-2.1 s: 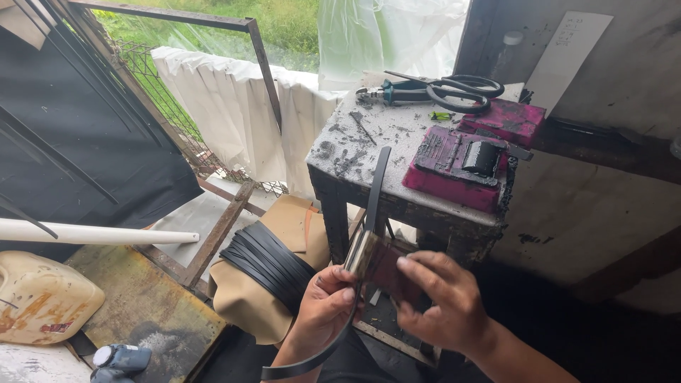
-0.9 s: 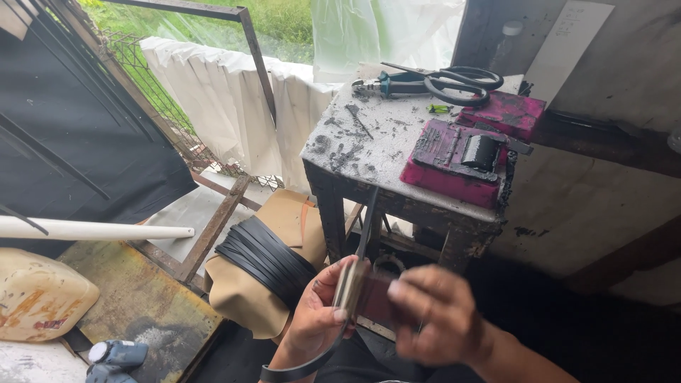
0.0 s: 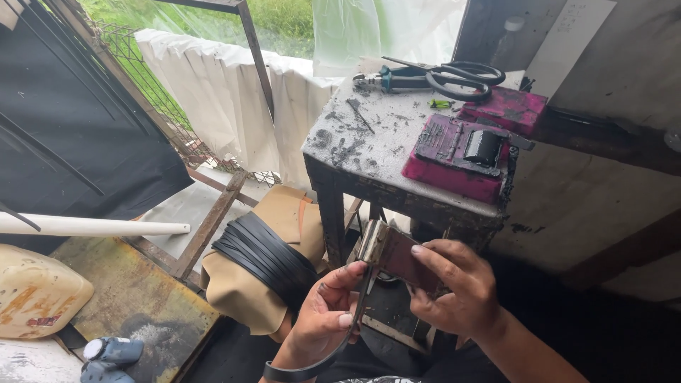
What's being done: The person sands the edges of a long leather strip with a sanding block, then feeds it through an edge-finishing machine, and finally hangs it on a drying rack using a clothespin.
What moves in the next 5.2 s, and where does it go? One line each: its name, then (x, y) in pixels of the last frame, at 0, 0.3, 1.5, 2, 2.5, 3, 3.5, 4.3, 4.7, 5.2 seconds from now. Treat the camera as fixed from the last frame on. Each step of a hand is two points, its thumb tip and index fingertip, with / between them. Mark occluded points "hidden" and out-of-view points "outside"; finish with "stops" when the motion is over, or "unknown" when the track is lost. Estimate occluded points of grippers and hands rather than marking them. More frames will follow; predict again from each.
long black leather strip: (351, 330) (338, 338) (349, 350) (355, 343) (369, 307) (359, 304) (367, 313) (386, 325) (402, 287) (268, 102)
reddish-brown sanding block: (400, 256) (382, 303) (392, 316) (401, 297) (604, 120) (505, 85) (500, 86) stops
left hand: (350, 320)/(363, 271) (357, 297)/(363, 267) (368, 319)/(377, 269) (367, 316)/(384, 269) (355, 322)/(371, 275) (355, 304)/(377, 258) (378, 298)/(416, 272) (331, 376)/outside (381, 308)/(401, 308) (262, 115)/(261, 100)
right hand: (409, 292)/(411, 265) (403, 322)/(402, 294) (417, 339)/(415, 315) (431, 324)/(429, 295) (589, 175)/(629, 139) (521, 101)/(529, 83) (443, 274)/(433, 267) (475, 296)/(465, 278) (496, 255)/(481, 232) (537, 117)/(530, 103)

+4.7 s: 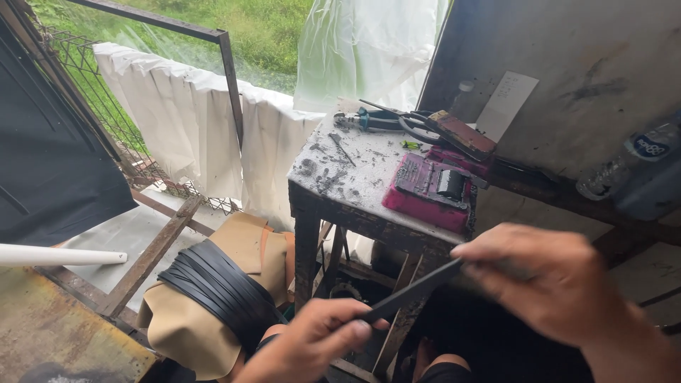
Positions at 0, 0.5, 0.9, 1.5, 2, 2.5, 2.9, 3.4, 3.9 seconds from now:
long black leather strip: (388, 305) (266, 127) (323, 136) (391, 154) (381, 150) (389, 157) (423, 167) (448, 176) (458, 181)
left hand: (365, 328)/(383, 328) (253, 138)/(253, 124) (300, 131)/(303, 130) (382, 152)/(388, 147) (367, 146)/(372, 140) (379, 153)/(384, 147) (415, 164)/(416, 162) (436, 174)/(438, 171) (437, 175)/(436, 171)
right hand: (474, 272)/(462, 252) (497, 160)/(492, 148) (489, 155)/(481, 145) (475, 168)/(462, 163) (457, 172)/(445, 169) (468, 180)/(457, 177) (504, 197)/(494, 188) (536, 208)/(527, 200) (584, 224)/(578, 217)

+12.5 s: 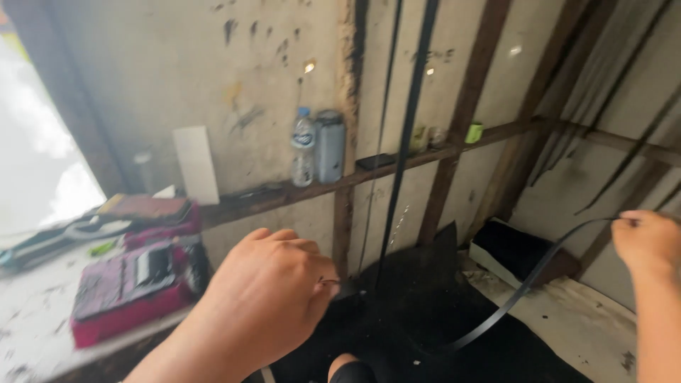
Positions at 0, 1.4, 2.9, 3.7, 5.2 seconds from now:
long black leather strip: (521, 290) (509, 210) outside outside outside
left hand: (330, 287)/(326, 296) outside outside outside outside
right hand: (624, 223)/(622, 219) (598, 310)/(597, 316) outside outside outside

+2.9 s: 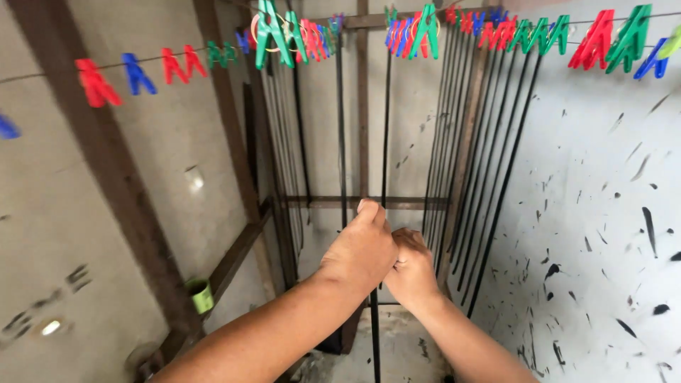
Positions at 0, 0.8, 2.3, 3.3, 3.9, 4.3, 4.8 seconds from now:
long black leather strip: (376, 338) (379, 155) (416, 107) (426, 104) (423, 104) (417, 104) (411, 110)
left hand: (362, 241)/(360, 248) (356, 125)/(350, 122) (365, 18)/(369, 24) (396, 30)/(400, 24) (391, 11)/(392, 4) (395, 20)/(394, 16) (401, 19)/(396, 31)
right hand: (374, 246)/(385, 261) (404, 125)/(407, 118) (410, 67)/(411, 58) (411, 61)/(408, 53) (408, 63)/(406, 54) (407, 82)/(399, 82) (403, 112)/(392, 114)

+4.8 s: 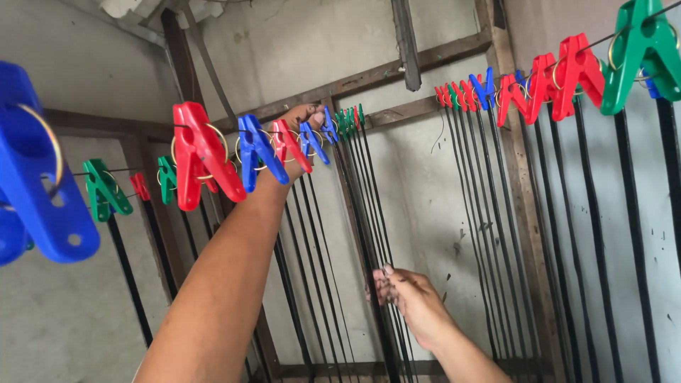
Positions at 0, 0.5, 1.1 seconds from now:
left hand: (323, 111)/(323, 133) (299, 107)/(310, 100) (342, 319)/(343, 282)
right hand: (388, 272)/(370, 276) (398, 291)/(375, 297) (402, 318)/(379, 328)

